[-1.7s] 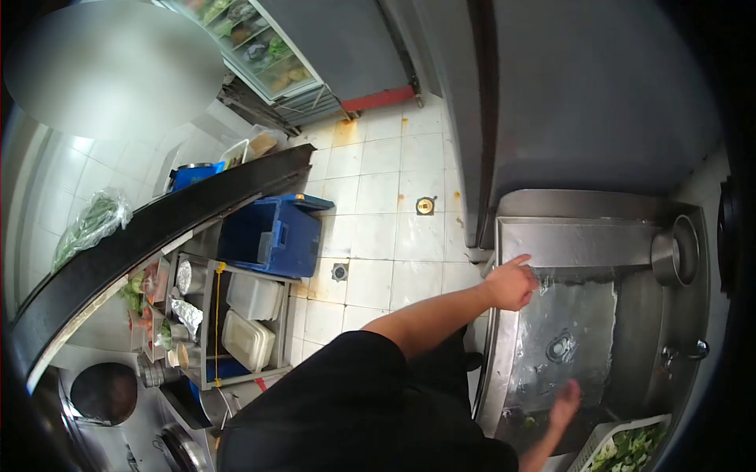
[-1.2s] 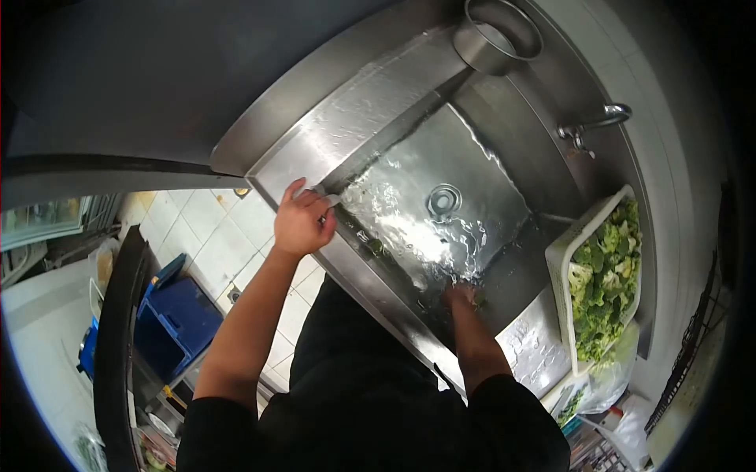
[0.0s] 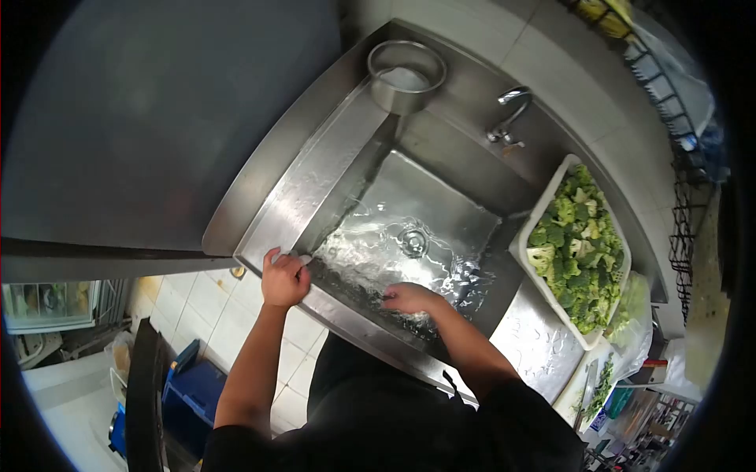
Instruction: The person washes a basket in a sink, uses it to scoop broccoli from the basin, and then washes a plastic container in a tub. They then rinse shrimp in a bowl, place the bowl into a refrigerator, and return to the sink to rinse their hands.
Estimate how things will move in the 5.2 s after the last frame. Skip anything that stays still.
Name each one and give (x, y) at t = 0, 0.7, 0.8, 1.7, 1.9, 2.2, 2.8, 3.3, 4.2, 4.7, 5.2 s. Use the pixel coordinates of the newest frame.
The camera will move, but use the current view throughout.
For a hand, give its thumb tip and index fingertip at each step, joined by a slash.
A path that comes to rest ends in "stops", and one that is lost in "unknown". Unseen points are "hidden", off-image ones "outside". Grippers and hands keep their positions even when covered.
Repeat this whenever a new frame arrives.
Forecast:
white basket of broccoli: (575, 250) (575, 250) (575, 250) (575, 250) (575, 250) (575, 250) (575, 250) (582, 256) (597, 267) stops
left hand: (302, 266)/(306, 258) (307, 263)/(305, 242) (305, 248)/(307, 216) (308, 224)/(313, 187) (308, 224)/(313, 187) (308, 223)/(312, 187) (309, 224)/(313, 191) (309, 223)/(310, 193) (310, 219)/(310, 193) (49, 288)/(22, 285) unknown
right hand: (385, 301)/(387, 295) (420, 264)/(422, 253) (403, 266)/(406, 256) (398, 252)/(404, 248) (398, 252)/(404, 250) (397, 251)/(402, 249) (436, 138)/(443, 130) (542, 245)/(528, 228) (437, 356)/(456, 344) (449, 332)/(463, 320) unknown

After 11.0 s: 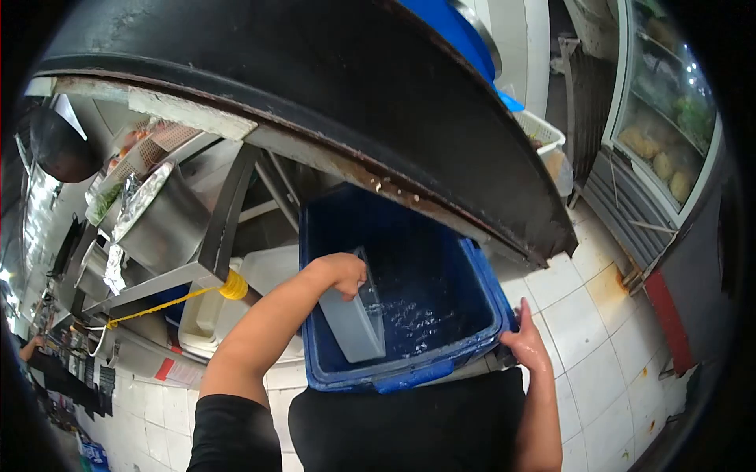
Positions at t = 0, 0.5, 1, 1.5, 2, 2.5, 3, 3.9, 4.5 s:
clear plastic container: (353, 312) (397, 288) (402, 306) (402, 306) (387, 254) (171, 178) (48, 143) hidden hidden
blue ribbed tub lid: (501, 301) (493, 286) (513, 290) (512, 287) (564, 362) hidden hidden outside outside
left hand: (345, 295)/(348, 285) (366, 253)/(361, 250) (354, 257)/(345, 263) (364, 264)/(353, 265) (351, 269)/(339, 268) (271, 262)/(264, 259) (195, 255)/(191, 248) unknown
right hand: (508, 332)/(525, 293) (495, 345)/(518, 300) (521, 299)/(528, 280) (515, 296)/(514, 272) (599, 375)/(603, 313) unknown

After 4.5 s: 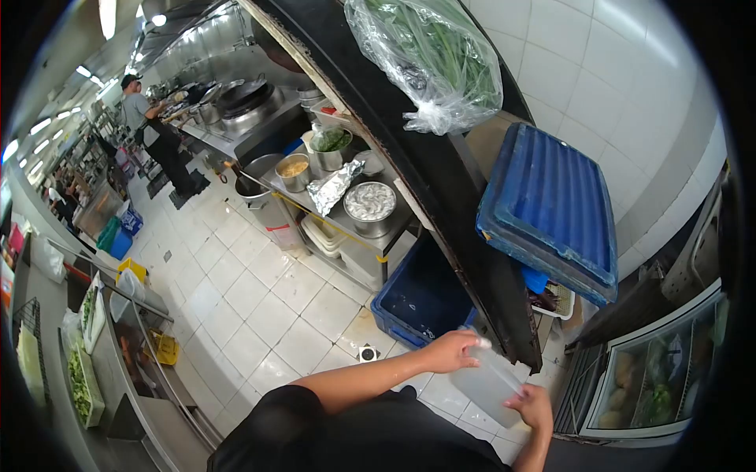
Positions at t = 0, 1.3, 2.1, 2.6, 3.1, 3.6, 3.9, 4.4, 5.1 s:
clear plastic container: (488, 380) (547, 185) stops
steel bowl of shrimp: (370, 205) (365, 202) (358, 225) (362, 227) stops
left hand: (473, 356)/(479, 338) (354, 213)/(348, 203) (338, 234)/(335, 227) (340, 231)/(337, 228) (340, 232)/(336, 228) (342, 231)/(338, 230) (342, 233)/(336, 230) (335, 227)/(337, 224) (339, 229)/(343, 230)
right hand: (505, 403)/(518, 397) (387, 207)/(390, 188) (351, 228)/(354, 217) (344, 219)/(350, 211) (349, 218)/(346, 211) (351, 217)/(351, 214) (347, 219)/(350, 213) stops

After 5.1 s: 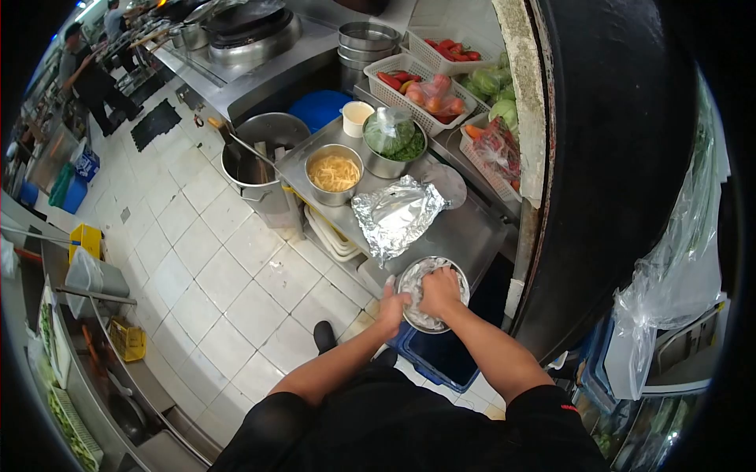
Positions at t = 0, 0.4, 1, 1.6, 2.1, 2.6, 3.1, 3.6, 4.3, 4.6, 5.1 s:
steel bowl of shrimp: (432, 294) (433, 292) (431, 295) (329, 284) (235, 314) (222, 352) (221, 337) (222, 339) (224, 351) (224, 352) (221, 345)
steel pot of yellow shreds: (334, 173) (334, 173) (334, 173) (334, 173) (331, 172) (318, 137) (318, 137) (318, 137) hidden hidden hidden
crumpled aluminum foil sheet: (397, 215) (397, 215) (397, 215) (397, 215) (397, 215) (397, 215) (402, 255) (388, 242) (312, 138) (312, 136) (317, 134)
left hand: (405, 295)/(396, 279) (408, 297)/(394, 277) (405, 298)/(394, 274) (304, 309)/(295, 281) (232, 349)/(221, 331) (231, 384)/(223, 359) (218, 374)/(218, 342) (215, 374)/(218, 337) (226, 386)/(223, 355) (227, 385)/(224, 355) (226, 379)/(222, 348)
right hand: (423, 297)/(428, 283) (425, 296)/(430, 278) (423, 307)/(423, 291) (329, 285)/(330, 280) (342, 173)/(339, 180) (337, 160)/(336, 161) (378, 286)/(389, 231) (362, 277)/(363, 249) (339, 141)/(332, 129) (357, 139)/(346, 142) (342, 138)/(342, 144)

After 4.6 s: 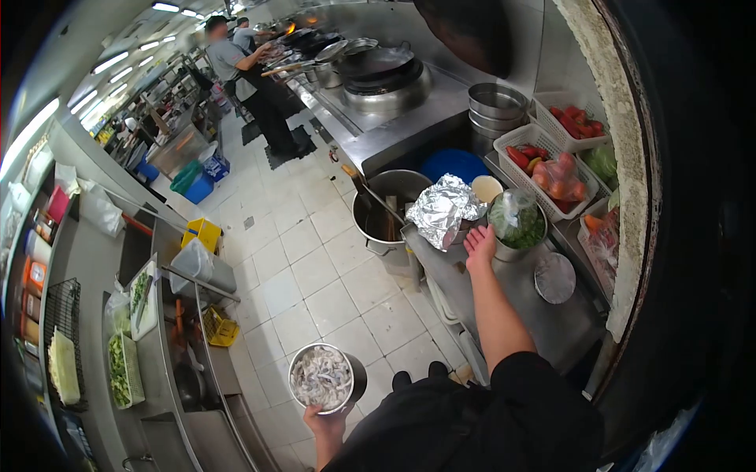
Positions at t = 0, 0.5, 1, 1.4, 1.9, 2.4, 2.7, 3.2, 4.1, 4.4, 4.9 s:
steel bowl of shrimp: (323, 378) (323, 372) (324, 372) (330, 369) (335, 368) (339, 372) (338, 372) (363, 356) (393, 351) (384, 356) (396, 362)
small round foil-lined dish: (554, 277) (554, 277) (554, 277) (554, 277) (524, 285) (454, 272) (454, 271) (449, 265) (449, 265) (449, 265) hidden
left hand: (315, 404)/(321, 379) (317, 399)/(322, 374) (316, 398)/(321, 374) (319, 396)/(325, 372) (322, 394)/(328, 370) (327, 398)/(332, 373) (327, 399)/(333, 374) (343, 382)/(352, 361) (382, 378)/(363, 365) (370, 408)/(356, 411) outside
right hand: (485, 220)/(474, 220) (472, 216)/(471, 221) (481, 220)/(472, 228) (542, 288)/(532, 289) (508, 298)/(506, 298) (465, 286)/(469, 285) (465, 284)/(467, 284) (413, 346)/(411, 326) (421, 349)/(401, 337) (409, 346)/(389, 344) (411, 328)/(389, 353)

